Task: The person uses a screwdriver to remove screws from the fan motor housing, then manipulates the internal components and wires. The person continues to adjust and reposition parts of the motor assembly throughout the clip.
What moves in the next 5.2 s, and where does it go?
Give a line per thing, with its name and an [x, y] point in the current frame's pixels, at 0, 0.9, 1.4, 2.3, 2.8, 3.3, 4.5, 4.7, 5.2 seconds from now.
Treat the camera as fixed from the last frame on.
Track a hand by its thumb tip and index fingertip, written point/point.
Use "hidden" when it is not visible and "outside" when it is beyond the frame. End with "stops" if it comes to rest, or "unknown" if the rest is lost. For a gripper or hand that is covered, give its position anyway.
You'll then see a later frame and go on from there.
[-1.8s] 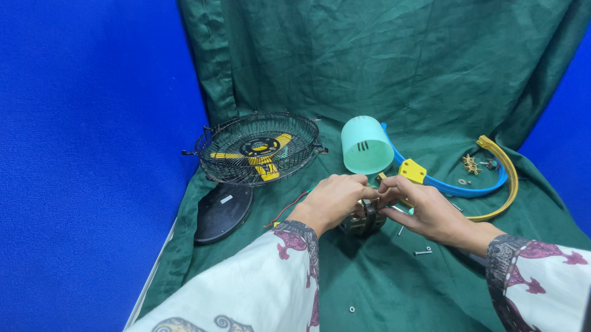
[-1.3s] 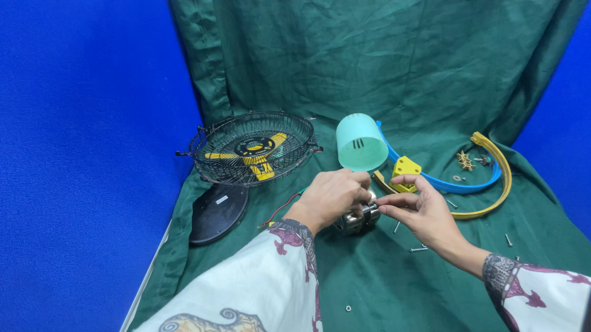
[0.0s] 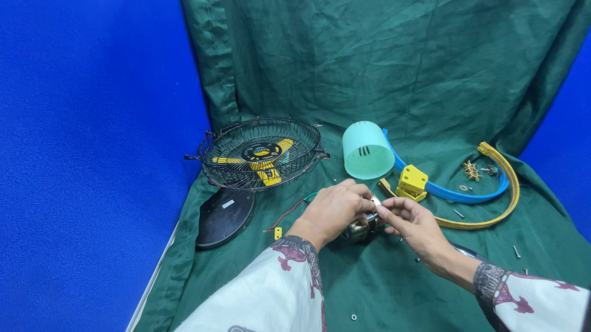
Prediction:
metal fan motor with wires: [361, 224] [362, 225] [354, 226] [342, 219] [343, 219] [339, 220] [337, 225] [336, 226] [332, 225]
black-handled screwdriver: [464, 250] [443, 246] [432, 244] [410, 221] [404, 218] [408, 209] [399, 194] [397, 196] [394, 199]
left hand: [361, 220]/[376, 209] [367, 225]/[378, 202] [368, 222]/[375, 209] [349, 200]/[334, 190] [351, 202]/[334, 191] [334, 194]/[332, 194] [324, 199]/[328, 203] [321, 200]/[325, 203] [318, 200]/[317, 203]
right hand: [383, 211]/[383, 209] [387, 202]/[386, 215] [433, 257]/[438, 237] [406, 231]/[402, 215] [401, 230]/[393, 208] [421, 225]/[413, 200] [434, 193]/[421, 190] [436, 210]/[419, 193] [436, 206]/[423, 195]

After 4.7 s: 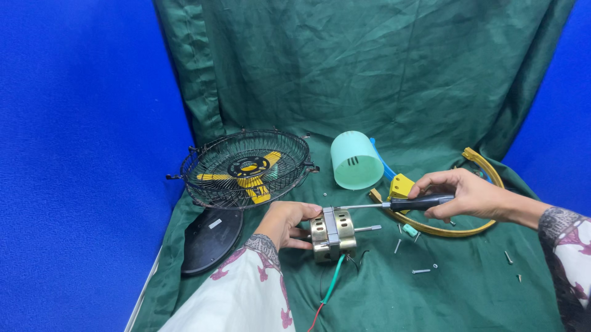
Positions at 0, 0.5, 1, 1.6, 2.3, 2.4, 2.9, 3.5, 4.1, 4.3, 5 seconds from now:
left hand: [318, 211]/[321, 212] [314, 210]/[312, 213] [313, 210]/[312, 212] [310, 210]/[309, 212] [306, 212]/[309, 212] [306, 213]/[309, 212] [315, 209]/[316, 208] [311, 209]/[313, 212] stops
right hand: [429, 215]/[411, 200] [428, 211]/[415, 201] [423, 223]/[414, 200] [419, 195]/[407, 199] [424, 204]/[410, 192] [429, 201]/[414, 187] [427, 204]/[407, 185] [416, 218]/[409, 215] [413, 216]/[405, 213] [412, 215]/[403, 212] [415, 218]/[403, 205]

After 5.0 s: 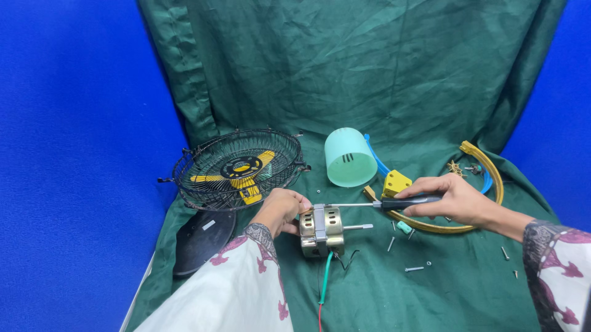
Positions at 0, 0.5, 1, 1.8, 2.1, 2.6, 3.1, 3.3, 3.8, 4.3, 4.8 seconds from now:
black-handled screwdriver: [385, 204] [384, 205] [389, 205] [394, 208] [394, 215] [392, 209] [391, 209] [392, 210] [391, 207] stops
left hand: [306, 204]/[309, 207] [307, 203]/[308, 206] [311, 203]/[312, 206] [316, 206]/[316, 205] [318, 207]/[319, 205] [318, 205]/[317, 204] [318, 203]/[316, 204] [318, 204]/[317, 206] [315, 207]/[314, 207] stops
right hand: [411, 214]/[398, 201] [414, 209]/[406, 199] [422, 210]/[408, 192] [434, 208]/[413, 202] [416, 239]/[407, 210] [416, 226]/[413, 201] [418, 221]/[407, 200] [417, 226]/[406, 206] [417, 222]/[413, 199] stops

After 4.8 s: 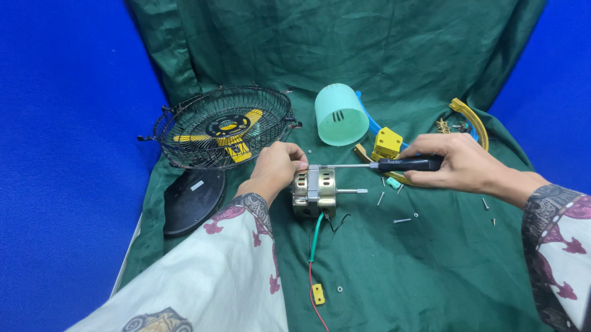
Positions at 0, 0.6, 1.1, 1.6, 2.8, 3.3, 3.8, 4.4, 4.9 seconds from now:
right hand: [411, 179]/[405, 160] [410, 169]/[401, 160] [415, 173]/[399, 161] [411, 135]/[409, 144] [424, 171]/[416, 151] [421, 155]/[416, 142] [416, 157]/[408, 162] [416, 167]/[413, 153] [421, 167]/[409, 148]

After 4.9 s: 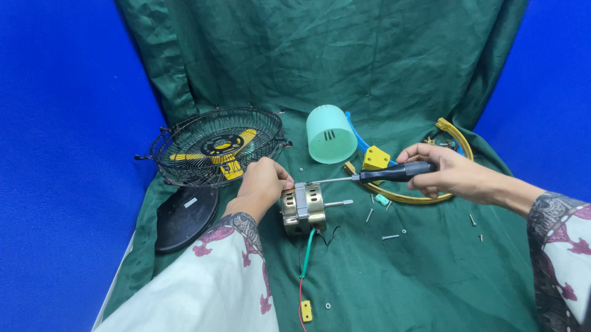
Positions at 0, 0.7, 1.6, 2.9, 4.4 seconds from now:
right hand: [408, 185]/[397, 166] [399, 158]/[391, 160] [404, 159]/[397, 156] [408, 166]/[396, 175] [410, 156]/[394, 157]

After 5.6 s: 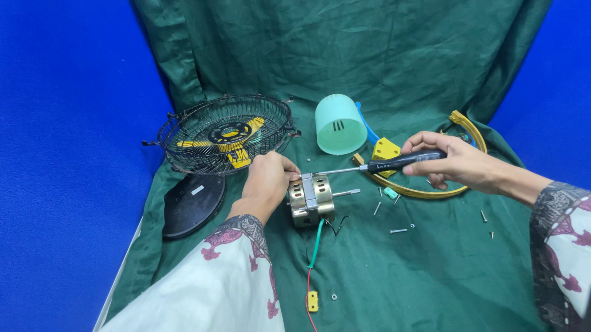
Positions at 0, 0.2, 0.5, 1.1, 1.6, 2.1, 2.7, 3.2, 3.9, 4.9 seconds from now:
metal fan motor with wires: [310, 199] [310, 200] [310, 200] [310, 199] [309, 200] [315, 197] [316, 200] [324, 190] stops
black-handled screwdriver: [373, 167] [371, 166] [371, 164] [380, 169] [378, 194] [380, 176] [382, 193] [386, 187] stops
left hand: [295, 175]/[297, 171] [294, 176]/[296, 172] [293, 176]/[295, 174] [300, 171]/[304, 170] [307, 171]/[309, 168] [333, 206]/[306, 175] [328, 209]/[313, 170] [340, 200]/[317, 161] [338, 211]/[317, 167] [335, 209]/[315, 162]
right hand: [412, 171]/[404, 157] [412, 161]/[406, 157] [408, 166]/[403, 152] [414, 179]/[401, 155] [395, 218]/[381, 189] [402, 193]/[398, 169] [411, 218]/[406, 200] [405, 209]/[404, 181] [409, 198]/[400, 176] [402, 182]/[398, 193]

